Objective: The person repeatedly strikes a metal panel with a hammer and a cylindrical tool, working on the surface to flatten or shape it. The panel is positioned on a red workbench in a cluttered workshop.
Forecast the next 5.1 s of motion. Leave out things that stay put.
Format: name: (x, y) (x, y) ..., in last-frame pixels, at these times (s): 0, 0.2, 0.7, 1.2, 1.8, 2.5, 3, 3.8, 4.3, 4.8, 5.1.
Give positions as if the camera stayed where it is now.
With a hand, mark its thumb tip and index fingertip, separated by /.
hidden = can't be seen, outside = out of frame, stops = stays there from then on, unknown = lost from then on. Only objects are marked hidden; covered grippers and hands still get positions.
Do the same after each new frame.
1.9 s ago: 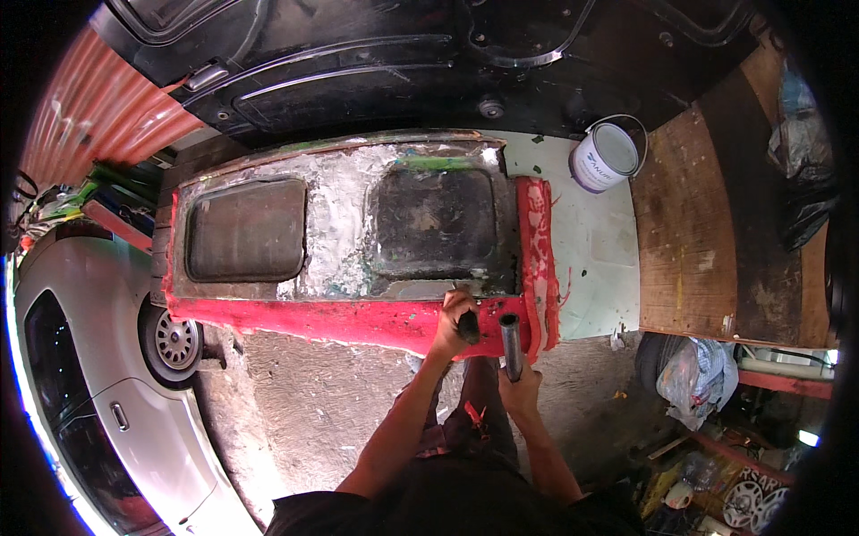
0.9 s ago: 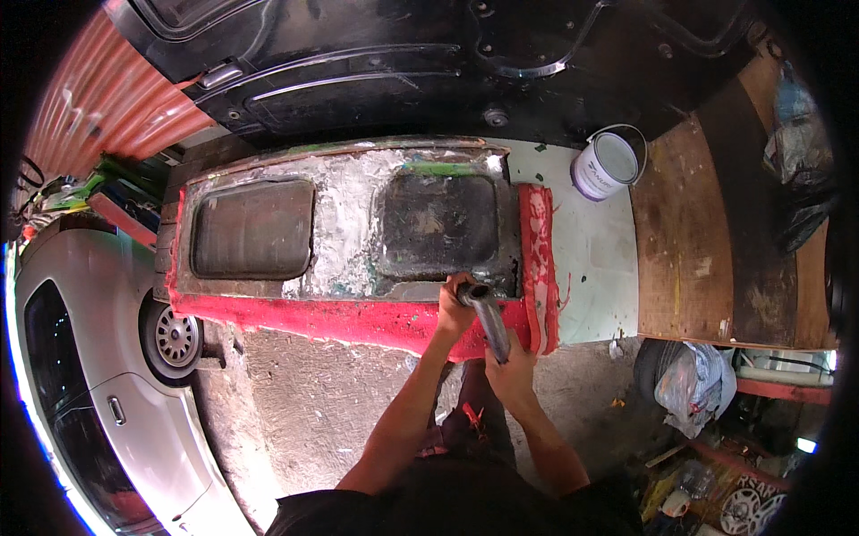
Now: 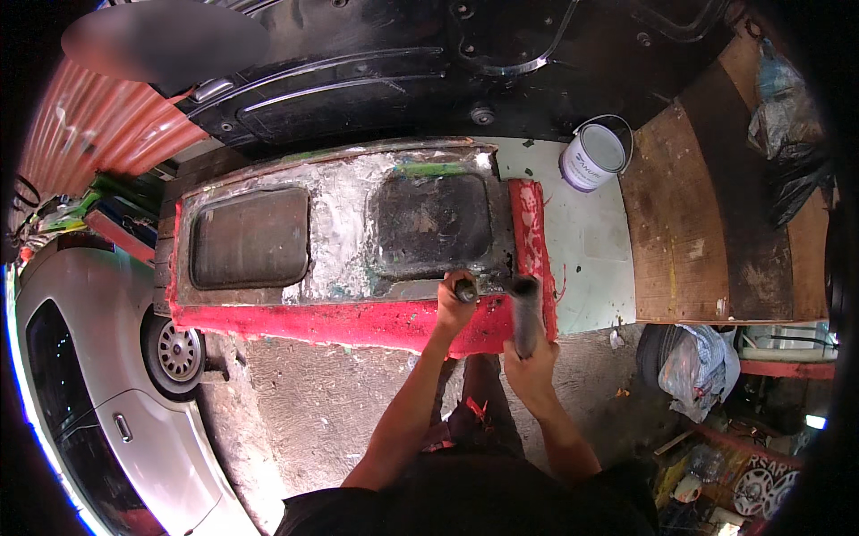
dark-handled chisel: (464, 288) (468, 288) (459, 294) (467, 327) (462, 315) (464, 308) (468, 321) (467, 304) (461, 309) (465, 322) (462, 314)
shiny metal tube: (525, 332) (497, 327) (510, 336) (530, 374) (523, 367) (522, 364) (518, 366) (499, 358) (506, 362) (508, 366) (506, 360)
left hand: (477, 292)/(474, 283) (481, 293)/(477, 285) (467, 295)/(465, 291) (475, 328)/(474, 320) (475, 314)/(471, 311) (477, 306)/(472, 303) (480, 317)/(475, 314) (477, 302)/(473, 301) (471, 304)/(469, 303) (475, 320)/(472, 314) (473, 309)/(469, 309)
right hand: (504, 339)/(514, 320) (501, 342)/(507, 328) (503, 351)/(510, 339) (519, 383)/(525, 372) (513, 376)/(518, 370) (513, 374)/(518, 364) (508, 377)/(514, 360) (486, 363)/(497, 352) (492, 362)/(499, 353) (497, 377)/(504, 358) (494, 367)/(502, 351)

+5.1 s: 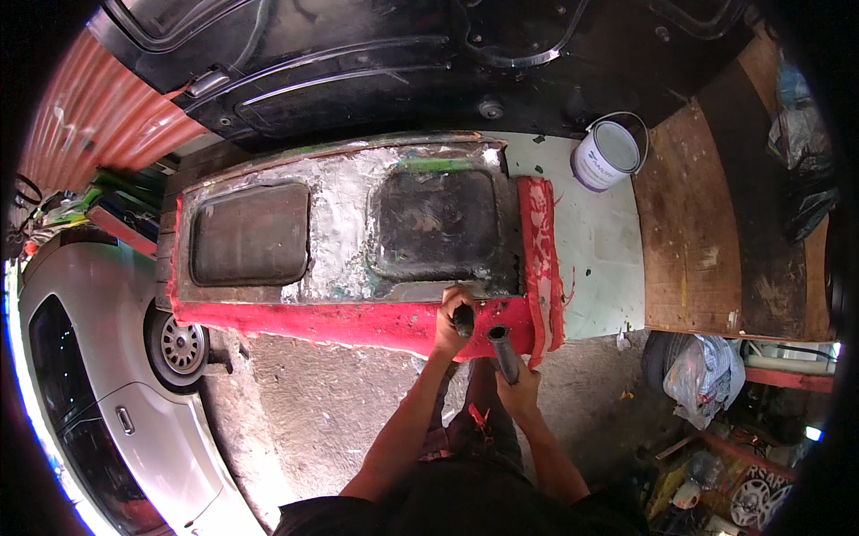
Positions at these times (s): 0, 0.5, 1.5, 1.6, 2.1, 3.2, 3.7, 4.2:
dark-handled chisel: (463, 318) (450, 302) (413, 336) (406, 338) (391, 339) (386, 317) (393, 326) (387, 336)
shiny metal tube: (507, 364) (508, 349) (474, 361) (473, 361) (467, 364) (401, 371) (432, 384) (450, 368)
left hand: (474, 312)/(470, 312) (467, 303)/(461, 300) (420, 331)/(413, 324) (416, 334)/(409, 327) (403, 337)/(397, 329) (397, 320)/(393, 318) (401, 324)/(399, 321) (395, 335)/(392, 328)
right hand: (495, 372)/(503, 356) (494, 358)/(501, 353) (466, 373)/(473, 368) (466, 372)/(473, 368) (458, 376)/(462, 365) (399, 378)/(406, 372) (416, 383)/(423, 373) (436, 372)/(442, 363)

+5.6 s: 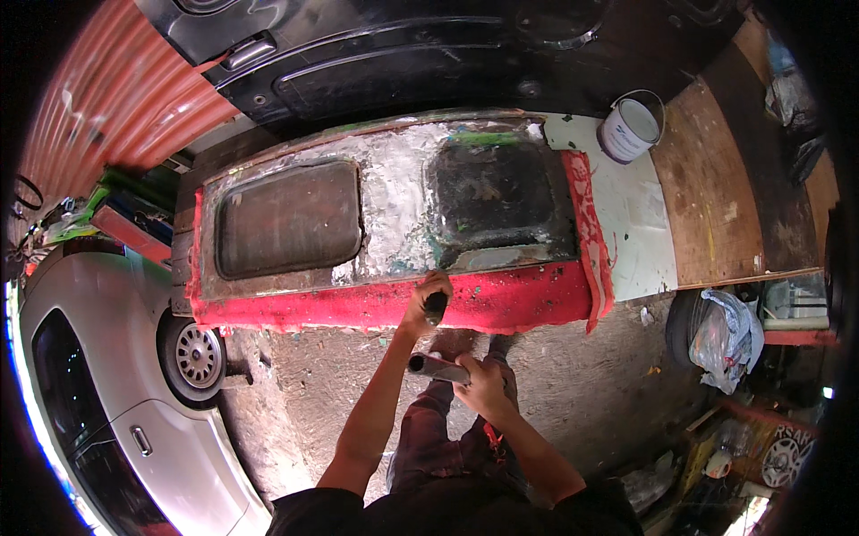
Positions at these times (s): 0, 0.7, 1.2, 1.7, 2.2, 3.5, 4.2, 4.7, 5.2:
shiny metal tube: (448, 373) (452, 350) (451, 370) (466, 363) (470, 367) (452, 344) (458, 368) (486, 355) (486, 360)
left hand: (450, 301)/(445, 298) (446, 288)/(441, 285) (453, 303)/(447, 302) (460, 309)/(451, 307) (464, 315)/(455, 306) (450, 296)/(447, 293) (455, 294)/(452, 293) (450, 302)/(446, 298) (454, 311)/(450, 303)
right hand: (453, 374)/(457, 356) (458, 369)/(464, 344) (452, 385)/(458, 368) (461, 376)/(471, 365) (467, 383)/(475, 371) (458, 356)/(464, 336) (455, 374)/(462, 357) (484, 369)/(491, 355) (482, 379)/(491, 362)

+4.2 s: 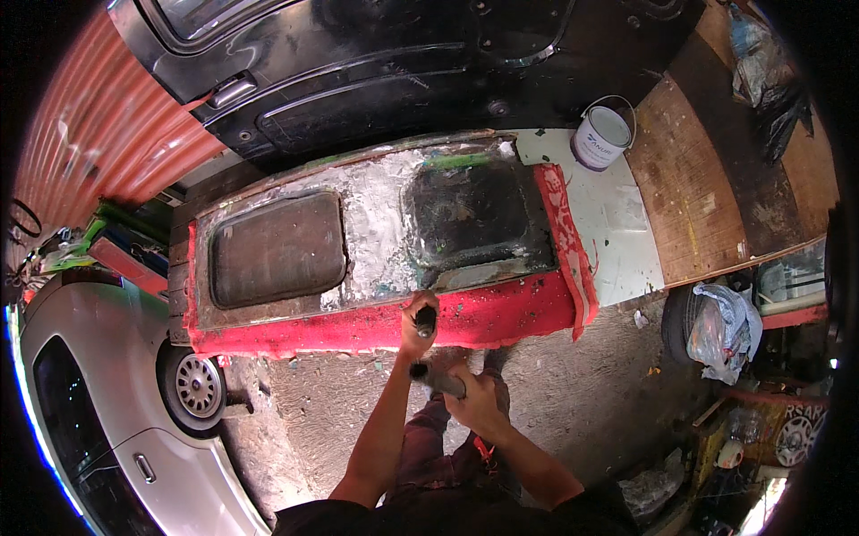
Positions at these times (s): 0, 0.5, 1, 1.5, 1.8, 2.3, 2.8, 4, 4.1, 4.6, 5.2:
dark-handled chisel: (425, 318) (423, 326) (426, 329) (433, 318) (440, 300) (433, 299) (445, 339) (430, 327) (433, 317) (435, 318) (441, 323)
shiny metal tube: (446, 383) (475, 369) (476, 375) (464, 364) (468, 347) (477, 341) (504, 376) (485, 366) (483, 364) (494, 355) (504, 369)
left hand: (439, 313)/(436, 312) (436, 321)/(431, 317) (440, 330)/(435, 322) (447, 323)/(441, 316) (451, 308)/(447, 301) (442, 305)/(436, 296) (455, 343)/(452, 331) (441, 329)/(439, 322) (442, 321)/(439, 314) (443, 324)/(440, 311) (447, 327)/(446, 315)
right hand: (444, 389)/(449, 373) (474, 384)/(480, 369) (474, 393)/(482, 377) (463, 380)/(468, 369) (459, 361)/(468, 348) (468, 362)/(474, 346) (490, 385)/(495, 372) (476, 383)/(480, 368) (465, 380)/(474, 358) (480, 369)/(486, 352) (491, 381)/(496, 372)

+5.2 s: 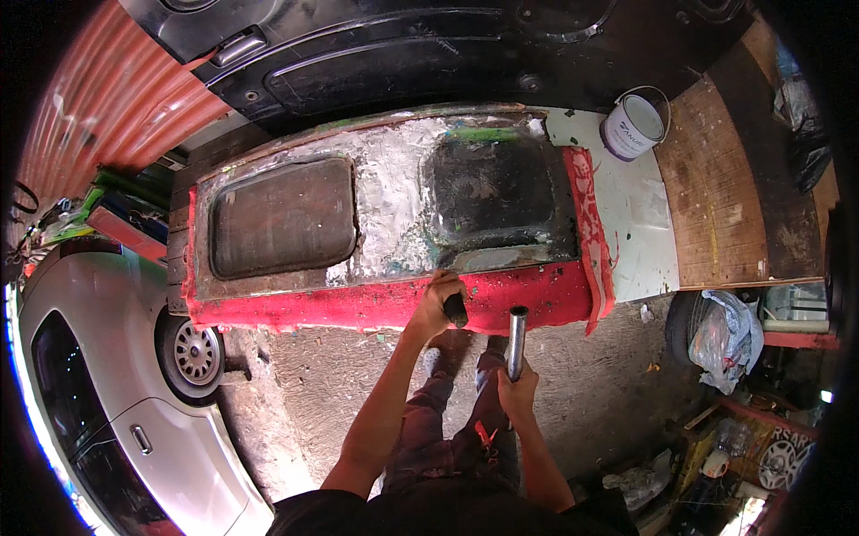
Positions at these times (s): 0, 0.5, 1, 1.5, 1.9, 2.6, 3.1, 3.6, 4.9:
dark-handled chisel: (454, 306) (438, 262) (439, 239) (452, 237) (457, 237) (477, 263) (477, 269) (498, 275) (497, 266)
shiny metal tube: (514, 358) (489, 304) (521, 341) (521, 340) (520, 335) (529, 312) (542, 321) (557, 343) (582, 311)
left hand: (460, 311)/(460, 298) (447, 283)/(453, 275) (457, 251)/(451, 248) (471, 244)/(460, 247) (472, 251)/(461, 249) (485, 272)/(482, 258) (480, 276)/(476, 260) (497, 282)/(498, 264) (500, 273)/(496, 257)
right hand: (500, 370)/(506, 361) (485, 327)/(489, 315) (506, 353)/(515, 341) (510, 352)/(518, 340) (507, 347)/(515, 337) (518, 315)/(531, 296) (523, 328)/(540, 307) (540, 352)/(551, 330) (568, 304)/(577, 295)

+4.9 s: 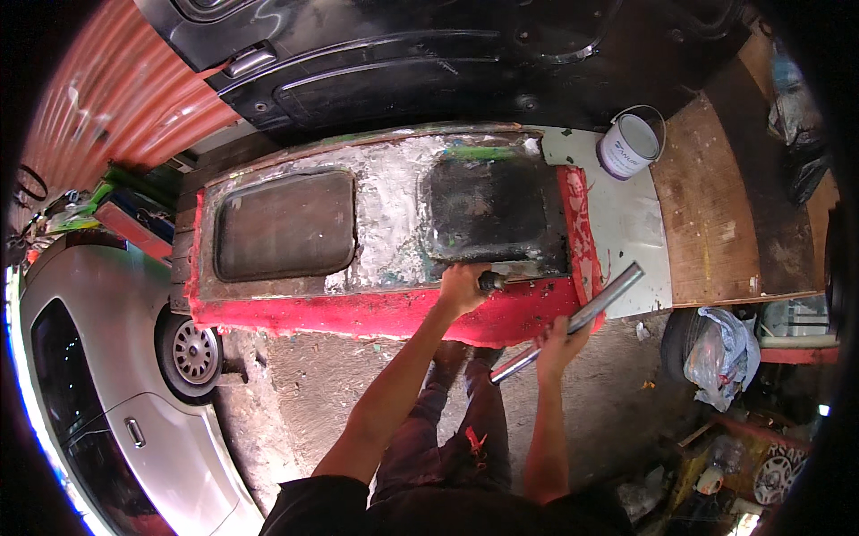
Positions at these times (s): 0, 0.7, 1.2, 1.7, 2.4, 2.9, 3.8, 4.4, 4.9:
dark-handled chisel: (487, 280) (480, 276) (487, 274) (487, 273) (476, 267) (489, 271) (478, 271) (468, 289) (448, 323)
shiny metal tube: (569, 326) (555, 327) (557, 336) (563, 311) (569, 307) (564, 322) (524, 312) (549, 332) (518, 378)
left hand: (490, 287)/(487, 272) (480, 284)/(483, 271) (492, 281)/(489, 265) (493, 280)/(488, 263) (485, 272)/(478, 258) (496, 278)/(491, 262) (485, 276)/(478, 261) (480, 295)/(475, 281) (464, 323)/(457, 317)
right hand: (555, 319)/(566, 309) (539, 326)/(554, 308) (541, 335)/(552, 323) (543, 311)/(556, 294) (553, 303)/(561, 291) (548, 319)/(559, 310) (520, 317)/(529, 300) (530, 333)/(538, 330) (504, 381)/(509, 379)

